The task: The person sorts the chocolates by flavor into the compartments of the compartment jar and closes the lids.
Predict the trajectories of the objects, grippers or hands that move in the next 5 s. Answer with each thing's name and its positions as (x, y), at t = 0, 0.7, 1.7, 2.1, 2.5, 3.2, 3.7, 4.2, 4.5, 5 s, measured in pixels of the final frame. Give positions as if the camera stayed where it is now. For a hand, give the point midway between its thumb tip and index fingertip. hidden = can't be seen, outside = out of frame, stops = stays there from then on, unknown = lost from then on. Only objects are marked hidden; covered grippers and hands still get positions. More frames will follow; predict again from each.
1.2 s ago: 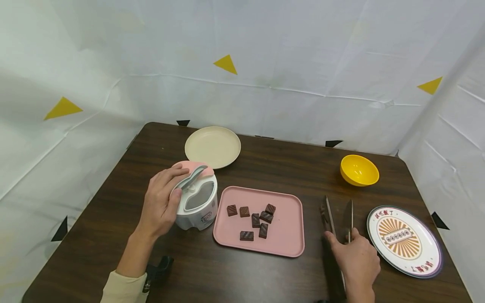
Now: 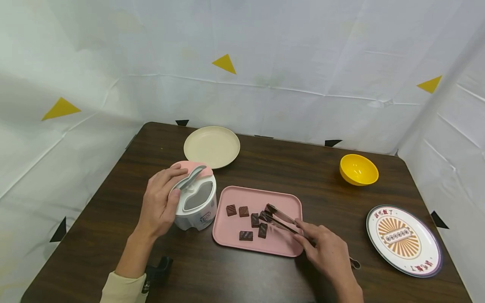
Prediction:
metal tongs: (303, 233) (302, 231) (268, 212) (242, 208) (239, 209) (268, 207) (299, 227) (301, 237) stops
dark striped chocolate: (265, 216) (266, 214) (230, 189) (204, 191) (200, 199) hidden hidden hidden hidden hidden
right hand: (295, 226) (291, 224) (263, 206) (239, 203) (234, 203) (265, 201) (291, 224) (293, 232) stops

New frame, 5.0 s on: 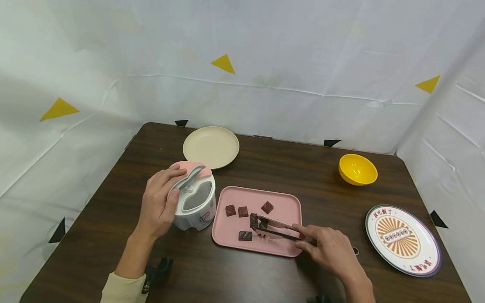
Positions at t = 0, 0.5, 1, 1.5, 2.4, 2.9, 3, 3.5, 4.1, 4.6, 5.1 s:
metal tongs: (300, 235) (294, 220) (255, 207) (241, 205) (243, 205) (267, 205) (276, 210) (287, 225) (288, 228) (288, 227) (291, 219)
dark striped chocolate: (262, 225) (252, 203) (214, 192) (201, 190) hidden hidden hidden hidden hidden hidden hidden
dark striped chocolate: (253, 221) (253, 221) (253, 221) (253, 221) (253, 221) (253, 221) (253, 221) (253, 221) (253, 221) (254, 218) (255, 206)
right hand: (293, 232) (287, 217) (254, 206) (240, 204) (241, 202) (264, 203) (272, 208) (281, 222) (282, 224) (282, 224) (285, 216)

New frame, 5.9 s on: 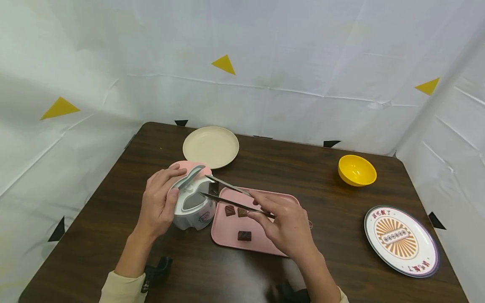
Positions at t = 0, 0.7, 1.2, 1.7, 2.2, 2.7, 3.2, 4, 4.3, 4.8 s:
metal tongs: (252, 203) (238, 203) (238, 205) (262, 213) (281, 236) (283, 241) (283, 241) (283, 232) (273, 220) (249, 209)
dark striped chocolate: (214, 189) (201, 190) hidden hidden hidden hidden hidden hidden hidden hidden
dark striped chocolate: (244, 236) (244, 236) (244, 236) (244, 236) (244, 236) (244, 236) (247, 230) (246, 216) (234, 204) (211, 191)
right hand: (250, 202) (236, 202) (237, 202) (259, 211) (276, 232) (276, 237) (276, 236) (278, 227) (269, 217) (248, 207)

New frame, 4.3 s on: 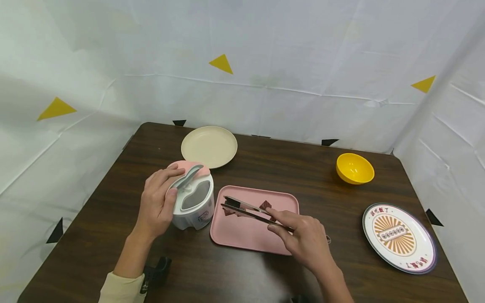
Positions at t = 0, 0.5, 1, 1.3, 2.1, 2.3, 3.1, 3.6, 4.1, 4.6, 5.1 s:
metal tongs: (271, 219) (248, 208) (236, 206) (236, 207) (291, 213) (308, 221) (326, 236) (328, 236) (330, 239) stops
dark striped chocolate: (233, 204) (210, 190) (196, 191) hidden hidden hidden hidden hidden hidden hidden hidden
right hand: (268, 216) (246, 206) (236, 205) (236, 204) (291, 206) (307, 211) (332, 218) (333, 220) stops

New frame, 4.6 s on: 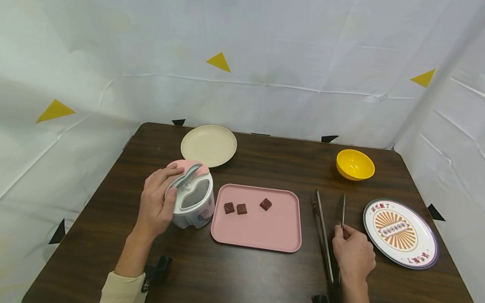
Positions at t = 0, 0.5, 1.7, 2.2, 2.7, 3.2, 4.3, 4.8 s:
left hand: (185, 180) (185, 180) (184, 181) (193, 188) (192, 188) (193, 188) (192, 188) (183, 189)
right hand: (338, 222) (336, 219) (218, 180) (208, 180) (203, 190) (204, 191) (201, 196) (199, 197)

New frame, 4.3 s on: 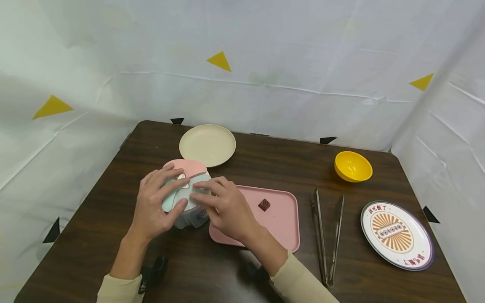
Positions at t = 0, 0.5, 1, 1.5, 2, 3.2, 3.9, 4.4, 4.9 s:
left hand: (191, 188) (182, 189) (182, 206) (188, 206) (188, 204) (184, 185) stops
right hand: (200, 196) (198, 197) (207, 188) (201, 203) (206, 196) (209, 183) (211, 181) (257, 189) (319, 207)

